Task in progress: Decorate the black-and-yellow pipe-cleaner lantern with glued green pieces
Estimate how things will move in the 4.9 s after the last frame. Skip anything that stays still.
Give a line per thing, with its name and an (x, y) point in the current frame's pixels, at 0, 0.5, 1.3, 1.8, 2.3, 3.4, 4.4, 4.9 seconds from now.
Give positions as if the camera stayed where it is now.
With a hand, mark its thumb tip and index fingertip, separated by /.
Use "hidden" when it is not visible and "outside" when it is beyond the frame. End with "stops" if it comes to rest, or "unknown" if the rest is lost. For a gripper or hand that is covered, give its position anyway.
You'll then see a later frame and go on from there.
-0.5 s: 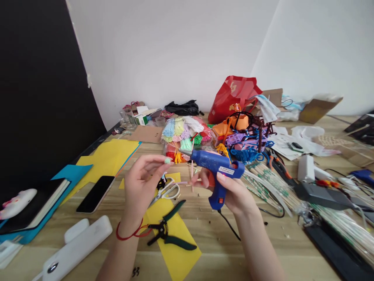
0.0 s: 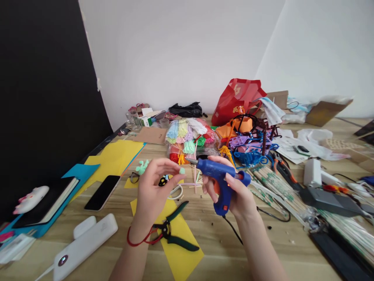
blue hot glue gun: (222, 176) (213, 173) (218, 174) (210, 175) (209, 172) (215, 176) (216, 172) (218, 173)
small mint-green pipe-cleaner piece: (182, 170) hidden hidden hidden (182, 169) (195, 181) (195, 176) (197, 175)
left hand: (183, 174)/(174, 168) (181, 174)/(186, 175) (188, 173)/(193, 166) (182, 169)/(187, 168) (181, 175)/(185, 176) (191, 183)/(199, 188) (187, 178)/(195, 179) (174, 184)/(173, 187)
right hand: (223, 175)/(208, 160) (216, 167)/(203, 159) (217, 170)/(208, 158) (207, 172)/(200, 161) (209, 169)/(205, 159) (197, 185)/(206, 159) (193, 181)/(207, 154) (196, 180)/(212, 154)

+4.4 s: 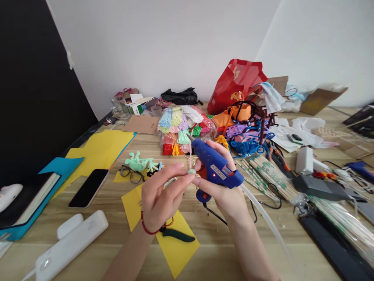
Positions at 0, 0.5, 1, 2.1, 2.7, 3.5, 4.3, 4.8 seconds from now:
blue hot glue gun: (216, 167) (219, 168) (220, 167) (219, 164) (239, 171) (228, 177) stops
small mint-green pipe-cleaner piece: (192, 173) (194, 172) (199, 177) (197, 173) (182, 165) (182, 164) (180, 165) (179, 163)
left hand: (182, 174)/(192, 177) (164, 188)/(163, 192) (169, 163)/(171, 154) (196, 180)/(192, 177) (183, 170)/(183, 166) (183, 167)/(182, 164) (183, 168)/(181, 165) (180, 165)/(181, 164)
right hand: (190, 179)/(206, 147) (193, 177)/(211, 146) (199, 180)/(210, 145) (197, 170)/(209, 145) (241, 170)/(225, 152) (231, 179)/(213, 163) (227, 181)/(212, 164) (222, 182)/(211, 164)

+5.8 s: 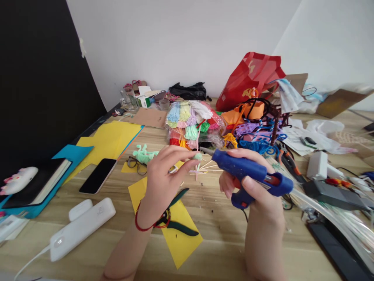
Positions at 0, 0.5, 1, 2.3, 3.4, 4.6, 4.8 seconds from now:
blue hot glue gun: (247, 172) (264, 162) (245, 177) (241, 174) (241, 173) (206, 188) (215, 189)
small mint-green pipe-cleaner piece: (198, 157) (180, 148) (186, 149) (190, 152) (188, 151) (152, 142) (153, 144)
left hand: (197, 160)/(200, 159) (180, 149)/(180, 150) (189, 147)/(185, 154) (191, 149)/(187, 158) (191, 148)/(184, 156) (153, 143)/(149, 141) (155, 147)/(150, 147)
right hand: (242, 181)/(232, 155) (271, 170)/(258, 140) (255, 185)/(232, 158) (246, 178)/(226, 156) (245, 178)/(225, 158) (211, 195)/(200, 182) (227, 202)/(210, 188)

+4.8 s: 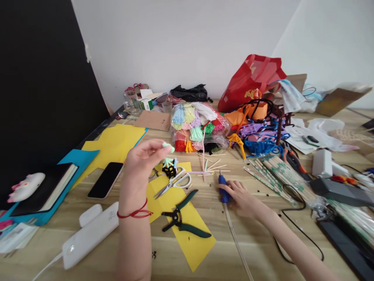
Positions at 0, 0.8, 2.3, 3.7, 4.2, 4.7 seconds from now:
small mint-green pipe-cleaner piece: (168, 147) (174, 157) (234, 158) (224, 156) stops
black-and-yellow pipe-cleaner lantern: (169, 168) (169, 168) (206, 167) (208, 159) (210, 160) (211, 161)
left hand: (171, 149)/(165, 149) (177, 157)/(172, 159) (207, 179)/(192, 161) (214, 167)/(222, 155) (217, 160)/(222, 161) (220, 159)/(222, 164)
right hand: (237, 202)/(219, 189) (178, 156)/(177, 155) (237, 158)/(234, 154) (225, 162)/(234, 155) (224, 167)/(231, 165) (225, 169)/(229, 166)

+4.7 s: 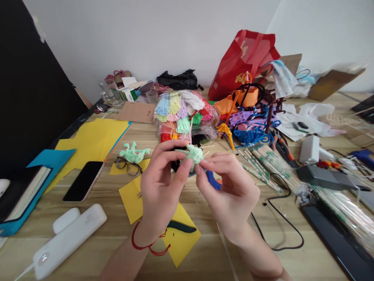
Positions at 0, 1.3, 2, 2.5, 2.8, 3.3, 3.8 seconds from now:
small mint-green pipe-cleaner piece: (196, 155) (190, 155) (187, 155) (188, 155) (189, 155) (179, 144) (157, 146)
black-and-yellow pipe-cleaner lantern: (186, 159) (192, 166) (190, 163) (190, 163) (191, 163) (181, 155) (153, 151)
left hand: (190, 159)/(192, 165) (184, 154)/(183, 162) (191, 161)/(190, 165) (187, 160)/(191, 163) (188, 160)/(193, 167) (173, 148)/(178, 150) (156, 148)/(155, 144)
right hand: (198, 169)/(199, 168) (198, 172)/(206, 142) (192, 178)/(192, 151) (193, 178)/(193, 152) (195, 179)/(194, 152) (183, 170)/(185, 139) (186, 174)/(187, 168)

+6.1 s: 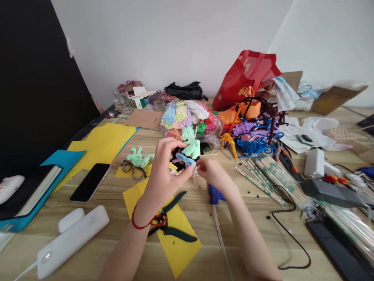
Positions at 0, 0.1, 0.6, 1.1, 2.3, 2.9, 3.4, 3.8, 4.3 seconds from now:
small mint-green pipe-cleaner piece: (193, 148) (192, 148) (203, 156) (202, 158) (204, 156) (202, 155) (201, 151) stops
black-and-yellow pipe-cleaner lantern: (185, 157) (184, 157) (195, 165) (194, 166) (195, 165) (194, 161) (196, 152) (194, 155) (195, 155)
left hand: (190, 164)/(186, 149) (189, 164)/(186, 150) (196, 172)/(200, 157) (196, 172)/(198, 160) (198, 172)/(200, 157) (197, 167)/(199, 158) (195, 163)/(195, 159) (191, 158)/(190, 158) (191, 160)/(194, 159)
right hand: (194, 167)/(195, 166) (205, 160)/(201, 158) (209, 165)/(209, 160) (208, 166)/(207, 165) (211, 167)/(213, 164) (204, 168)/(206, 166) (214, 162)/(213, 160) (206, 170)/(207, 165) (206, 167)/(202, 165)

